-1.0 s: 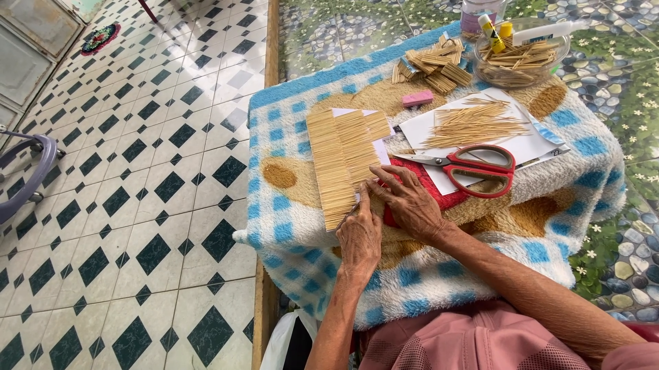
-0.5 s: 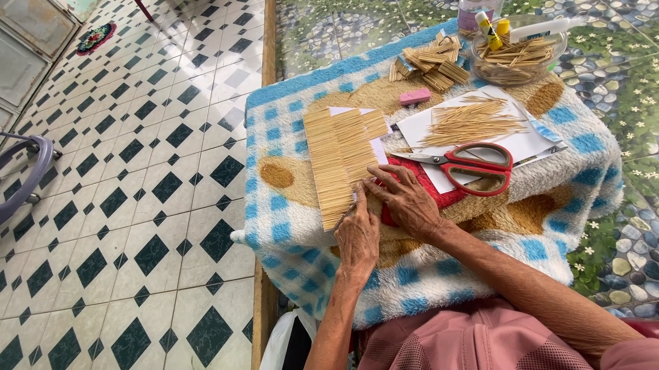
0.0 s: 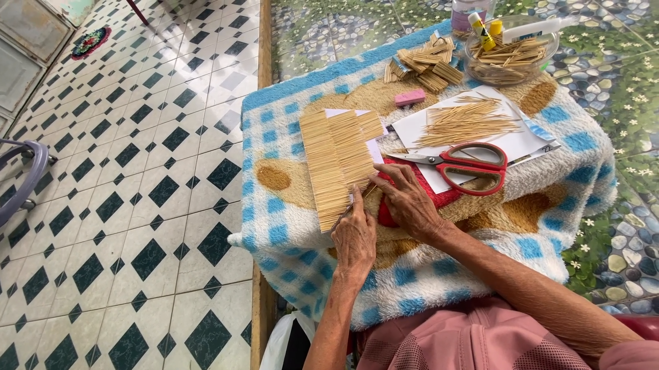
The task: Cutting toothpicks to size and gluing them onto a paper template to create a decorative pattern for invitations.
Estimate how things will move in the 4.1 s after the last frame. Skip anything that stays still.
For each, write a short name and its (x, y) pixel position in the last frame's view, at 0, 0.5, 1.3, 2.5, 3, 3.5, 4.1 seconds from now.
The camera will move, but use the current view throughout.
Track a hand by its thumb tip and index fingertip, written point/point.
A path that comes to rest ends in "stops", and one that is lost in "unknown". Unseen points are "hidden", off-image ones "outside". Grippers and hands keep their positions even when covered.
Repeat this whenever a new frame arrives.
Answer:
red-handled scissors: (453, 164) (455, 162) (448, 181) (373, 241) (366, 248) (389, 228) (425, 155)
right hand: (390, 193)/(370, 178) (420, 180)/(416, 177) (458, 195)/(456, 192) (372, 250)/(372, 256) (367, 258)/(365, 262) (398, 248)/(399, 235) (438, 170)/(441, 148)

